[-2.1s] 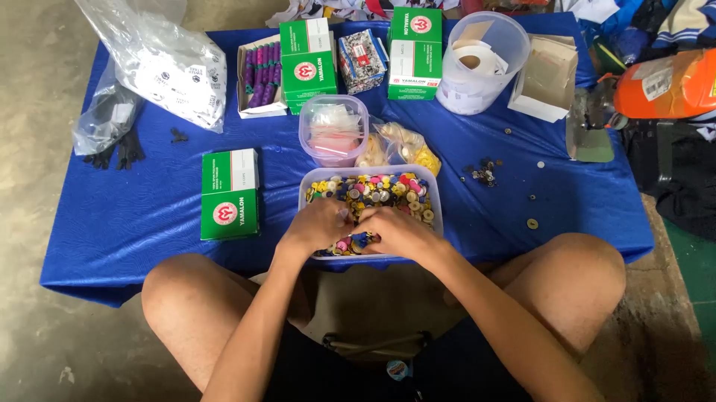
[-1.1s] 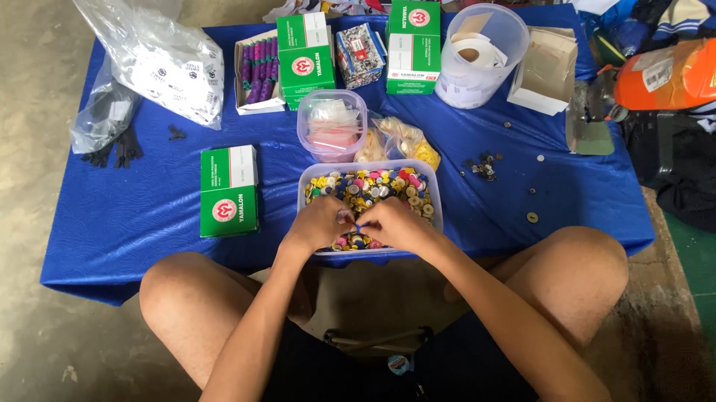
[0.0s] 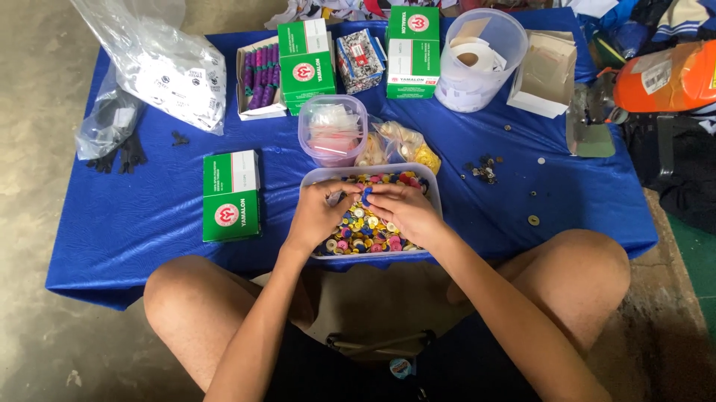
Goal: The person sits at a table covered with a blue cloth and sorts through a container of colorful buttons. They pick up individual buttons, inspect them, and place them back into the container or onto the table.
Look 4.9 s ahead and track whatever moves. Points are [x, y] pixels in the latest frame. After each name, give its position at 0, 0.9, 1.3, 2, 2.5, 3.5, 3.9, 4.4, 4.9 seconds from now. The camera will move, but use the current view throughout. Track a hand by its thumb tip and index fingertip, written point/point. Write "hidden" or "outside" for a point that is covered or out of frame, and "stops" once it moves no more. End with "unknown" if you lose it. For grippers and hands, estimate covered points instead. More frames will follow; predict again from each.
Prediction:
small clear zip bag: [335, 198] [337, 194] [353, 197] [359, 195] [359, 199] [338, 210] [349, 215] [347, 210] [344, 201]
blue button: [366, 195] [370, 185] [380, 175] [369, 192] [368, 197] hidden hidden hidden hidden
left hand: [359, 193]/[366, 184] [363, 187]/[361, 179] [368, 189]/[365, 188] [378, 210]/[371, 167] [377, 211]/[372, 166] [343, 221]/[344, 205] [357, 227]/[352, 221] [363, 217]/[363, 213] [359, 195]/[369, 196]
right hand: [370, 199]/[366, 187] [373, 191]/[368, 181] [386, 179]/[382, 168] [377, 196]/[368, 181] [375, 199]/[358, 181] [370, 233]/[367, 228] [367, 235]/[368, 222] [372, 216]/[365, 203] [378, 199]/[374, 189]

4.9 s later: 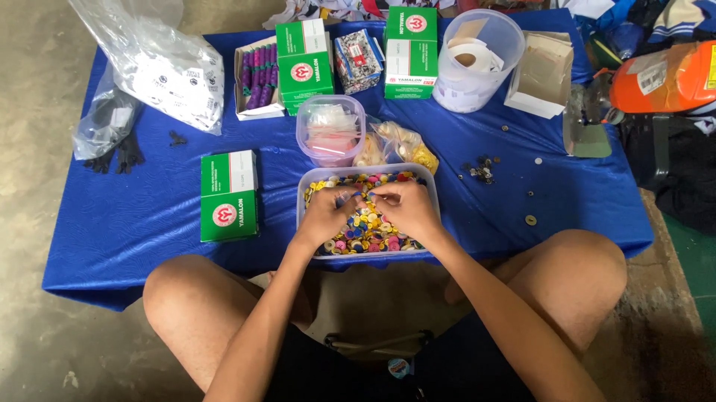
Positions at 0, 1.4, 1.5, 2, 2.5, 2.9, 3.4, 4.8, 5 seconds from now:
small clear zip bag: [342, 201] [346, 205] [346, 203] [339, 210] [344, 215] [346, 220] [346, 214] [352, 216] [353, 216]
left hand: [358, 195]/[368, 196] [355, 206]/[365, 187] [353, 204]/[362, 180] [346, 211]/[349, 212] [346, 220]/[348, 214] [350, 227]/[350, 219] [357, 218]/[359, 213] [356, 223]/[359, 216] [357, 224]/[358, 214]
right hand: [376, 199]/[372, 189] [365, 208]/[360, 198] [364, 208]/[359, 198] [370, 228]/[364, 226] [369, 229]/[364, 221] [363, 235]/[362, 220] [367, 222]/[367, 212] [381, 215]/[375, 213] [378, 216]/[374, 216]

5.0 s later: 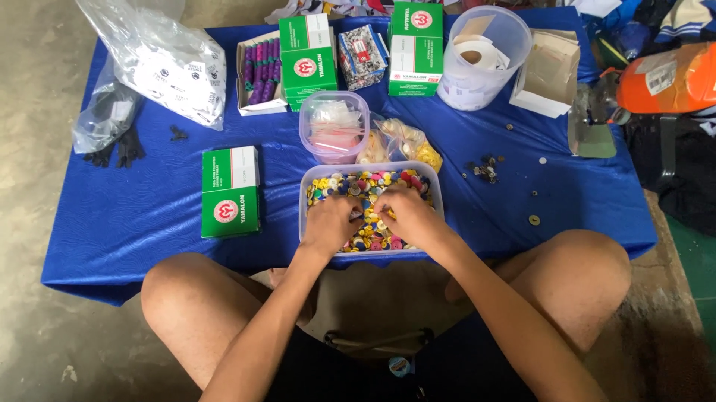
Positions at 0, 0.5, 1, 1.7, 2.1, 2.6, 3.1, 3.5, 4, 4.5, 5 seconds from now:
small clear zip bag: [355, 213] [349, 211] [351, 213] [355, 215] [344, 207] [342, 201] [343, 203] [344, 200] [354, 207] stops
left hand: [359, 221]/[360, 212] [356, 216]/[355, 210] [357, 217]/[363, 214] [358, 219]/[361, 214] [357, 211]/[359, 204] [365, 201]/[364, 193] [360, 200]/[370, 195] [368, 192]/[371, 189] [374, 209]/[377, 183] [372, 210]/[375, 188] [380, 212]/[378, 196]
right hand: [380, 214]/[377, 214] [384, 206]/[380, 208] [382, 206]/[379, 205] [378, 211]/[373, 209] [377, 207]/[369, 200] [375, 203]/[366, 193] [373, 203]/[367, 188] [376, 196]/[371, 184] [366, 200]/[356, 194] [363, 204]/[357, 202] [364, 202]/[364, 199]

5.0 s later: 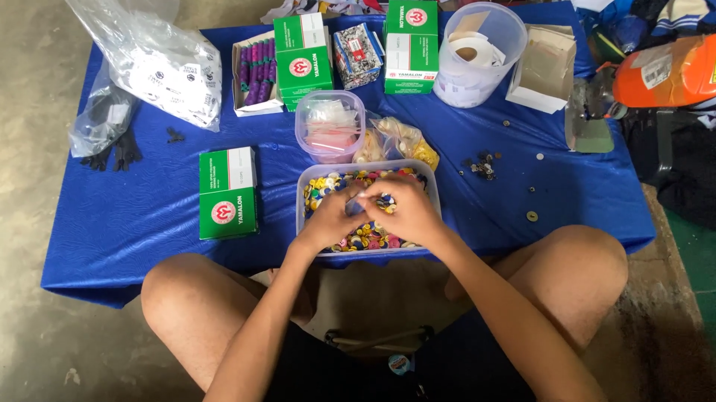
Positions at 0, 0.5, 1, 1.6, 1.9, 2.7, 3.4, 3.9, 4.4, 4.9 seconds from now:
small clear zip bag: [354, 205] [350, 202] [348, 208] [352, 213] [346, 207] [337, 196] [334, 195] [350, 205] [349, 207] [326, 197]
blue button: hidden hidden hidden [365, 210] [367, 209] [363, 200] [361, 191] [357, 201] hidden hidden
left hand: [377, 212]/[375, 196] [370, 202]/[373, 197] [354, 213]/[353, 206] [346, 217]/[357, 207] [352, 210]/[356, 202] [355, 198]/[357, 191] [357, 195]/[357, 187] [378, 206]/[361, 210] [381, 212]/[361, 217] [331, 197]/[333, 199]
right hand: [361, 202]/[360, 199] [366, 196]/[358, 189] [376, 218]/[379, 218] [368, 226]/[366, 222] [371, 226]/[368, 225] [366, 204]/[366, 197] [367, 196]/[364, 183] [365, 198]/[351, 188] [360, 205]/[351, 193] [357, 219]/[347, 213]

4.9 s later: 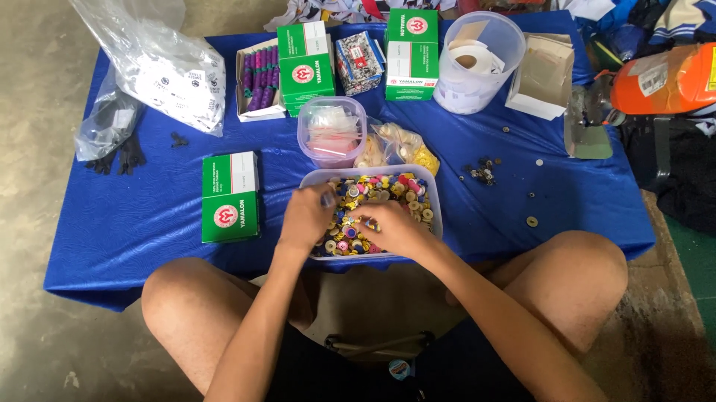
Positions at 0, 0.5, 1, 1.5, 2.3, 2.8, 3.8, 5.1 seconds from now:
small clear zip bag: [328, 200] [336, 205] [339, 209] [341, 205] [343, 207] [346, 206] [357, 224] [358, 209]
blue button: hidden hidden hidden hidden [362, 206] [368, 201] [382, 191] [378, 199]
left hand: [333, 200]/[335, 203] [337, 210]/[338, 197] [348, 213]/[349, 206] [356, 210]/[357, 200] [359, 206]/[365, 198] [367, 211]/[370, 201] [361, 233]/[366, 228] [382, 227]/[373, 185]
right hand: [358, 222]/[348, 216] [362, 223]/[356, 215] [359, 223]/[354, 218] [371, 207]/[362, 200] [368, 208]/[362, 203] [363, 205]/[361, 204] [387, 179]/[372, 174] [382, 206]/[367, 185]

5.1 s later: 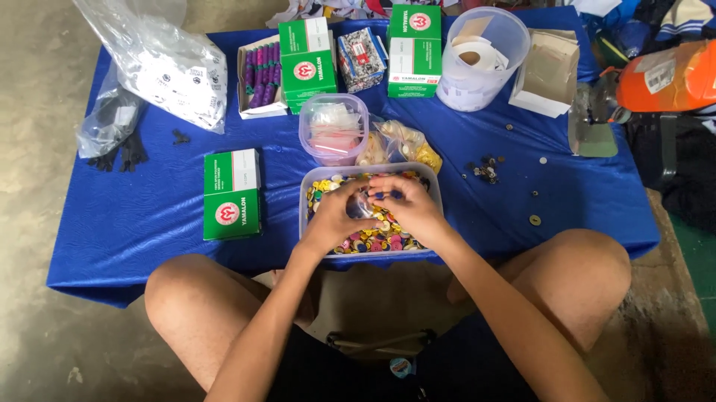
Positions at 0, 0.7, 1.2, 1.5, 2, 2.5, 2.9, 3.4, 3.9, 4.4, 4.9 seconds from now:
small clear zip bag: [359, 205] [358, 204] [361, 197] [358, 196] [336, 188] [335, 208] [341, 208] [348, 209] [349, 209] [346, 207] [348, 214]
left hand: [383, 225]/[375, 181] [380, 218]/[372, 183] [383, 209]/[368, 166] [384, 211]/[366, 161] [329, 167]/[322, 142] [339, 204]/[338, 211] [341, 214]/[343, 205] [358, 211]/[360, 204] [360, 210]/[366, 205] [355, 202]/[367, 199] [352, 217]/[360, 212]
right hand: [384, 203]/[368, 182] [382, 201]/[368, 183] [381, 178]/[363, 168] [378, 194]/[362, 174] [377, 190]/[368, 179] [353, 226]/[352, 218] [361, 222]/[360, 222] [369, 218]/[365, 214] [368, 214]/[365, 204] [369, 206]/[367, 197] [372, 208]/[369, 200]

